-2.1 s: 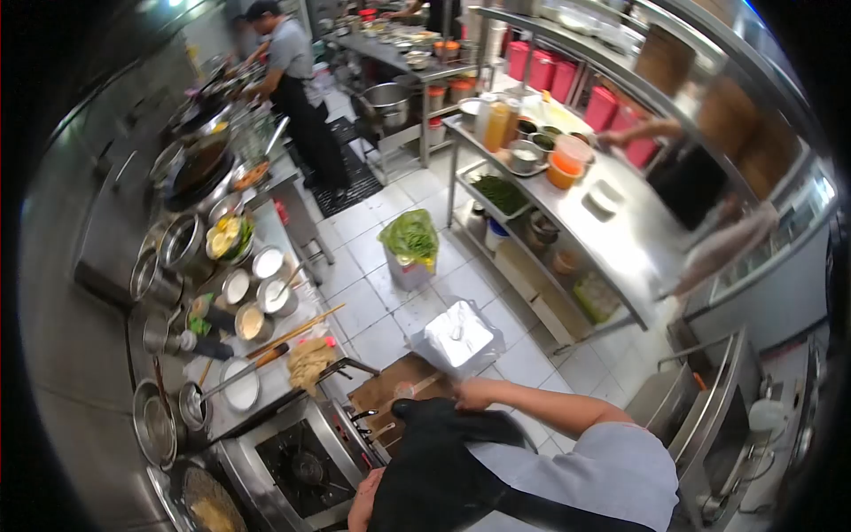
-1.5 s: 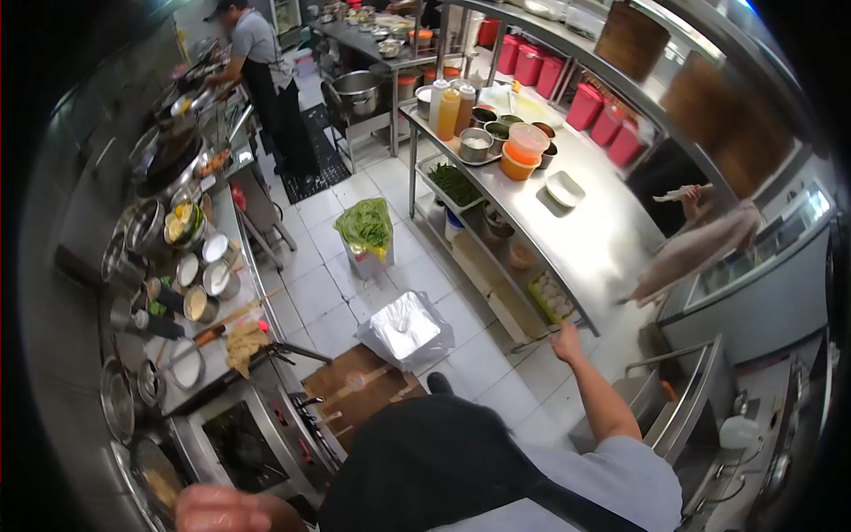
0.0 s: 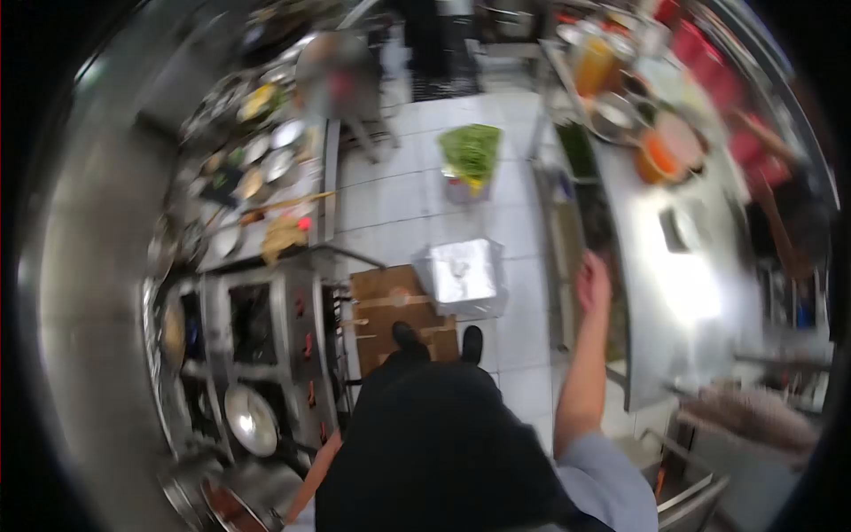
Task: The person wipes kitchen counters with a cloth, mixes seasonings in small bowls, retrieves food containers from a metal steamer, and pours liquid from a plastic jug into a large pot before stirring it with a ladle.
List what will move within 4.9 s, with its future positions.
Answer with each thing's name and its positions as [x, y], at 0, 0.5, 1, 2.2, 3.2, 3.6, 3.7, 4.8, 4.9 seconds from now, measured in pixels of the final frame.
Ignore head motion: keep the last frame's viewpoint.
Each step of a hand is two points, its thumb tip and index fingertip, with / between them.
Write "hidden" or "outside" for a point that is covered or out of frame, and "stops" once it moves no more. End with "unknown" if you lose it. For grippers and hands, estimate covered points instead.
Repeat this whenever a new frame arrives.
yellow-brown wiping cloth: [283, 237] [283, 237] [320, 224] [608, 179] [627, 241] [706, 323] [690, 292] [320, 277] [298, 264]
left hand: [357, 432]/[353, 426] [293, 260]/[284, 263] [321, 236]/[318, 219] [423, 296]/[417, 289] [401, 289]/[394, 289] [396, 294]/[387, 293] [395, 296]/[388, 295] [308, 280]/[310, 272] [294, 270]/[293, 264]
right hand: [595, 261]/[588, 256] [554, 395]/[560, 388] [470, 304]/[489, 288] [598, 187]/[598, 173] [626, 252]/[631, 232] [700, 307]/[710, 312] [681, 284]/[693, 277] [326, 322]/[303, 308] [328, 320]/[309, 295]

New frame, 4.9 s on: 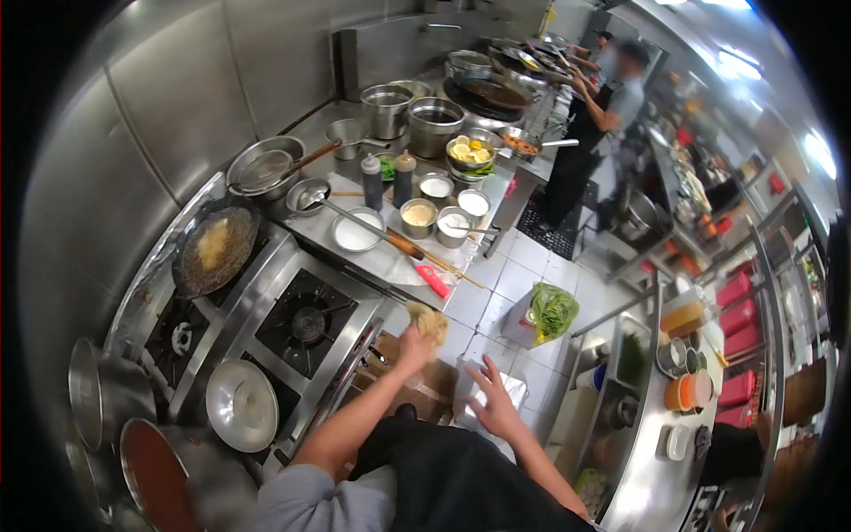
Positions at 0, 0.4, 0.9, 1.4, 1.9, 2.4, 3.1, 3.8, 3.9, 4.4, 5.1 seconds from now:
yellow-brown wiping cloth: [428, 322] [423, 277] stops
small metal spoon: [468, 229] [468, 229] [468, 229] [465, 229] [440, 204] [430, 200] [429, 217] [426, 211] [427, 211] [424, 215] [426, 207]
left hand: [436, 330]/[433, 323] [421, 300]/[411, 285] [386, 385]/[387, 388] [395, 257]/[399, 263] [403, 223]/[404, 229] [404, 221]/[405, 225] [411, 227]/[413, 229] [409, 226]/[414, 232] [410, 227]/[415, 233] [409, 227]/[412, 233] [414, 231]/[422, 234]
right hand: [470, 401]/[469, 372] [491, 425]/[497, 410] [493, 322]/[490, 318] [476, 226]/[472, 231] [456, 209]/[452, 206] [438, 202]/[434, 199] [442, 225]/[438, 219] [435, 214]/[433, 212] [435, 217]/[433, 214] [435, 219]/[427, 213] [437, 212]/[429, 205]

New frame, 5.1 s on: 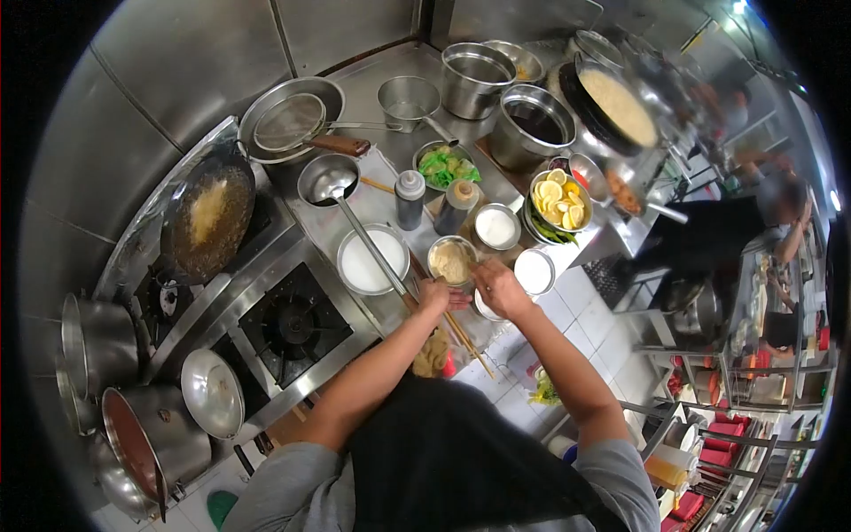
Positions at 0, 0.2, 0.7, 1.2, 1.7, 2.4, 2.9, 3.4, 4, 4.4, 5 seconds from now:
small metal spoon: [469, 266] [462, 270] [460, 267] [454, 285] [451, 276] [448, 278] [463, 263] [458, 280] [467, 264] [470, 281] [483, 271]
right hand: [479, 282]/[473, 267] [470, 284]/[463, 271] [467, 283]/[460, 271] [468, 300]/[457, 288] [469, 297]/[458, 286] [462, 291]/[456, 279] [483, 287]/[471, 272] [463, 288]/[465, 286] [473, 261]/[471, 263] [473, 283]/[471, 278] [485, 271]/[479, 270]

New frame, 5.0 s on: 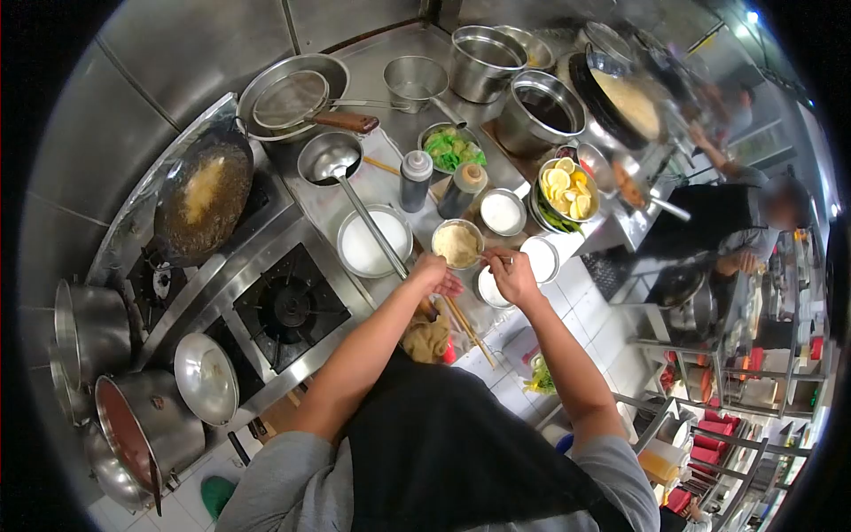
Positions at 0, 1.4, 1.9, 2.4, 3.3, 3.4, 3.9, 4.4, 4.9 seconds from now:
small metal spoon: [489, 257] [483, 259] [469, 253] [471, 260] [499, 262] [490, 264] [496, 248] [534, 307] [515, 306]
left hand: [444, 262]/[450, 271] [444, 264]/[448, 271] [436, 252]/[438, 256] [443, 239]/[437, 239] [410, 274]/[410, 268] [391, 300]/[393, 294] [338, 406]/[336, 407] [316, 398]/[317, 402] [317, 409]/[319, 411]
right hand: [492, 257]/[485, 256] [481, 263]/[478, 258] [475, 264]/[468, 253] [485, 275]/[476, 264] [495, 267]/[491, 259] [490, 273]/[485, 264] [499, 254]/[492, 249] [534, 319]/[534, 312] [517, 325]/[519, 314]

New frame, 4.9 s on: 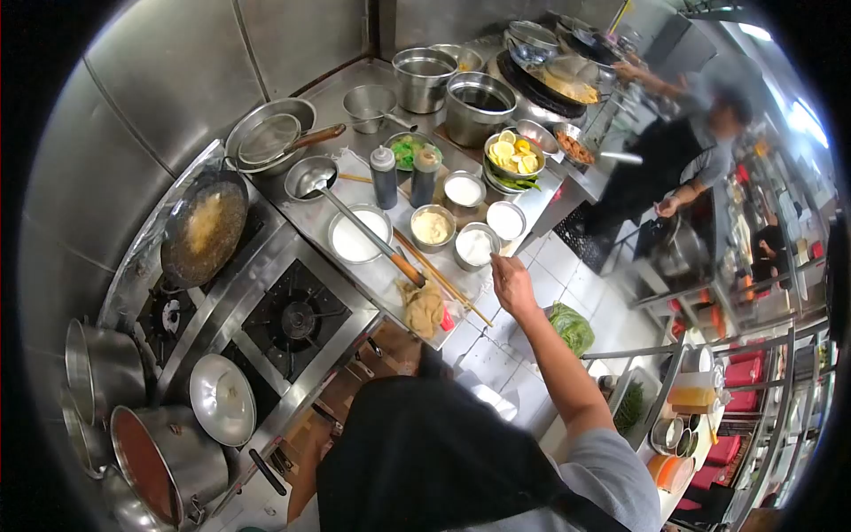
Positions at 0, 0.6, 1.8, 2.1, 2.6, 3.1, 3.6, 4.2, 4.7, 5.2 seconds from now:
small metal spoon: [489, 250] [510, 236] [533, 224] [531, 224] [527, 226] [529, 226] [528, 220] [524, 228] [534, 223] [520, 226]
left hand: [336, 420]/[338, 422] [341, 415]/[338, 412] [353, 397]/[348, 396] [348, 402]/[344, 400] [353, 398]/[350, 395] [348, 396]/[346, 396] [351, 392]/[350, 395] [350, 384]/[350, 391] [347, 388]/[345, 392] [343, 377]/[341, 368]
right hand: [496, 267]/[494, 257] [514, 245]/[512, 238] [552, 225]/[542, 225] [547, 224]/[538, 224] [548, 229]/[538, 230] [544, 232]/[535, 232] [540, 234]/[535, 230] [546, 231]/[536, 230] [544, 226]/[538, 225] [526, 226]/[521, 226]

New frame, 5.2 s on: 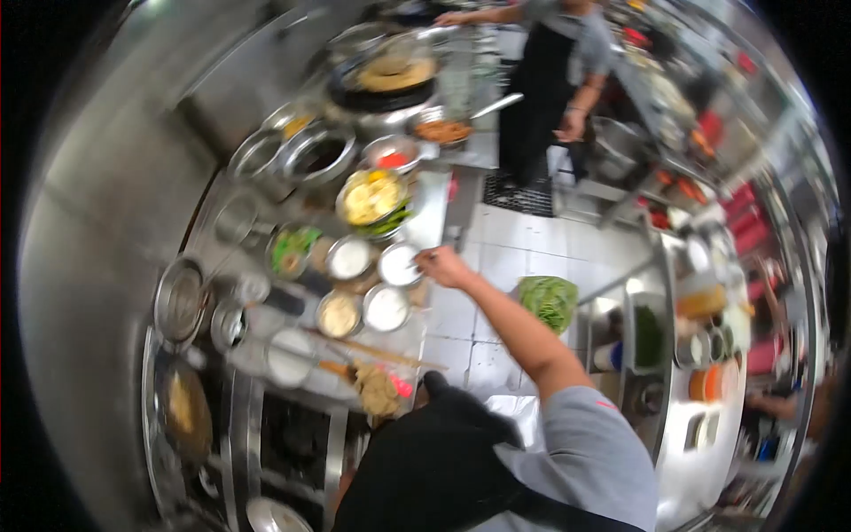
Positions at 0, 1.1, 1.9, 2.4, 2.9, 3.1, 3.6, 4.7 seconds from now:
left hand: [362, 462]/[356, 455] [405, 456]/[404, 442] [578, 508]/[573, 499] outside outside outside outside outside
right hand: [419, 259]/[416, 260] outside outside outside outside outside outside outside

